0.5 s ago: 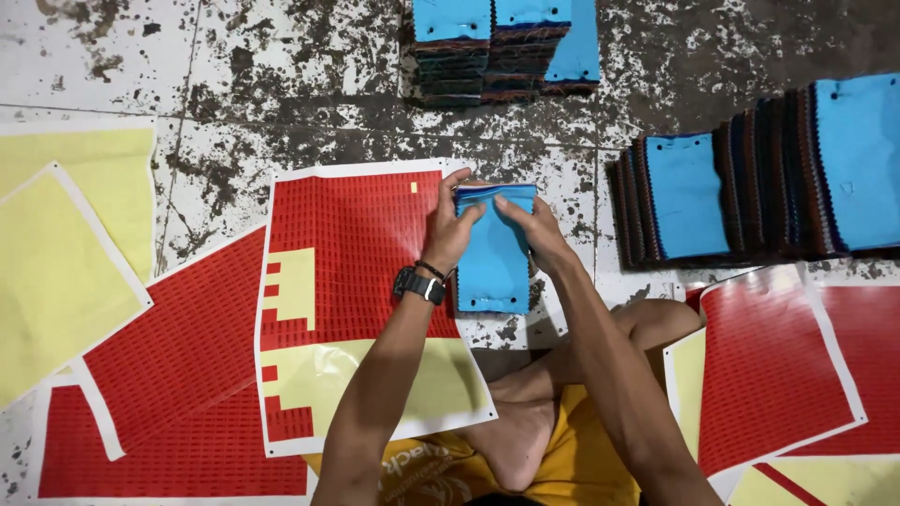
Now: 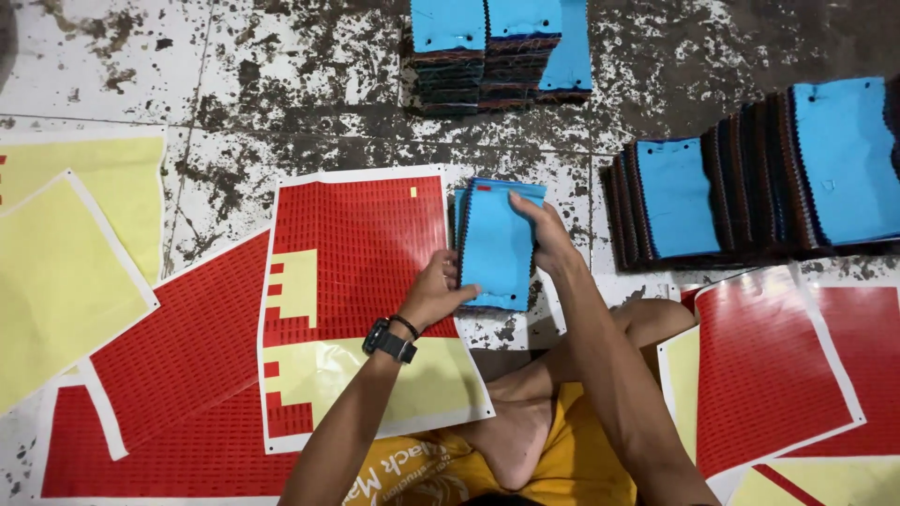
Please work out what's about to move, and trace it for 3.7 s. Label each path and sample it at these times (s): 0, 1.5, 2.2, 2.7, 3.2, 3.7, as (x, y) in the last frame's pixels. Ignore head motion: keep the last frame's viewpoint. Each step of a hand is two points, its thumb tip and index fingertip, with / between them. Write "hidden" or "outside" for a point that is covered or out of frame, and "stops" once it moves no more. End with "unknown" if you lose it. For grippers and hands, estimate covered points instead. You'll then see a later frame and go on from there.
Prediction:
blue fabric swatch bundle: (499, 246) (622, 121) (562, 63) (557, 55) (564, 53) (572, 35)
left hand: (479, 291)/(460, 258) (588, 182)/(570, 165) (558, 83)/(526, 119) (546, 93)/(519, 134) (551, 90)/(533, 120) (532, 114)/(513, 121)
right hand: (508, 194)/(514, 198) (667, 80)/(643, 89) (577, 24)/(568, 40) (574, 0)/(561, 29) (562, 6)/(575, 24) outside

